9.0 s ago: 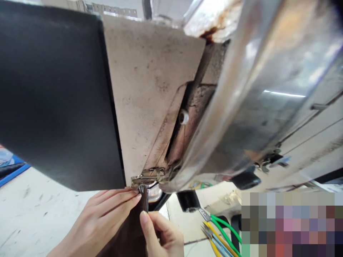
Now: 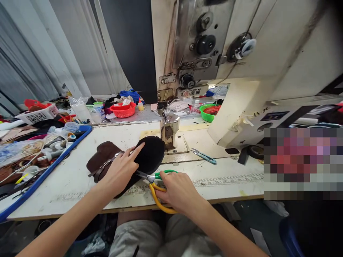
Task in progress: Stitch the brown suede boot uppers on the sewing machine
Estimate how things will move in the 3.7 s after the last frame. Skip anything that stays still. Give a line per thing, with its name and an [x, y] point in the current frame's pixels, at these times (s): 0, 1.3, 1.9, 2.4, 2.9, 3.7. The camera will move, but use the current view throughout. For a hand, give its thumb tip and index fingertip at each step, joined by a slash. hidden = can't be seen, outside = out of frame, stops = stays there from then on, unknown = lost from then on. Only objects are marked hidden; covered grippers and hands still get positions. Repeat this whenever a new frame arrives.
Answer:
brown suede boot upper with buckle strap: [128, 164] [123, 164] [126, 164] [126, 163] [125, 173] [120, 180]
scissors with green and yellow handles: [154, 183] [130, 181] [150, 172] [149, 178] [141, 191] [124, 220]
left hand: [131, 165]/[132, 175] [114, 190]/[122, 186] [113, 179]/[121, 172] [112, 181]/[120, 169] [101, 196]/[114, 184] [97, 202]/[105, 191]
right hand: [159, 187]/[164, 185] [130, 179]/[137, 173] [156, 175]/[158, 169] [153, 180]/[154, 176] unknown

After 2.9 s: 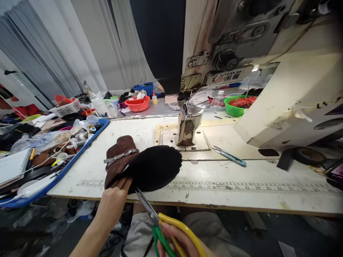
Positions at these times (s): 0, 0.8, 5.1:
brown suede boot upper with buckle strap: [140, 167] [136, 173] [98, 172]
scissors with green and yellow handles: [157, 187] [141, 213] [175, 201]
left hand: [119, 187]/[130, 177] [116, 192]/[123, 183] [155, 188]/[155, 189]

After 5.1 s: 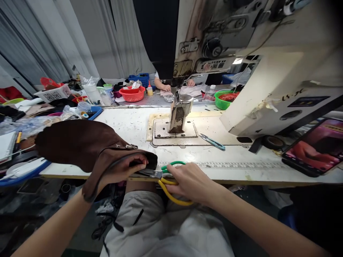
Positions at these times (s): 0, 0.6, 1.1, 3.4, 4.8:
brown suede boot upper with buckle strap: [94, 148] [91, 144] [71, 140] [144, 174] [143, 179]
scissors with green and yellow handles: [163, 176] [144, 165] [119, 170] [179, 157] [183, 162]
left hand: [147, 164]/[146, 166] [144, 152]/[143, 153] [133, 147]/[132, 150] [146, 166]/[152, 163] [146, 159]/[148, 164]
right hand: [168, 183]/[174, 177] [146, 171]/[152, 164] [117, 170]/[121, 160] [183, 166]/[178, 160] [190, 167]/[195, 159]

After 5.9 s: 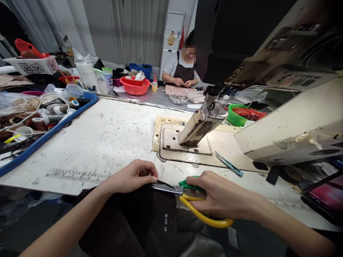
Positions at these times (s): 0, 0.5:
brown suede boot upper with buckle strap: [140, 221] [132, 225]
scissors with green and yellow handles: [185, 193] [172, 189]
right hand: [191, 200]/[201, 198] [177, 197]/[185, 191]

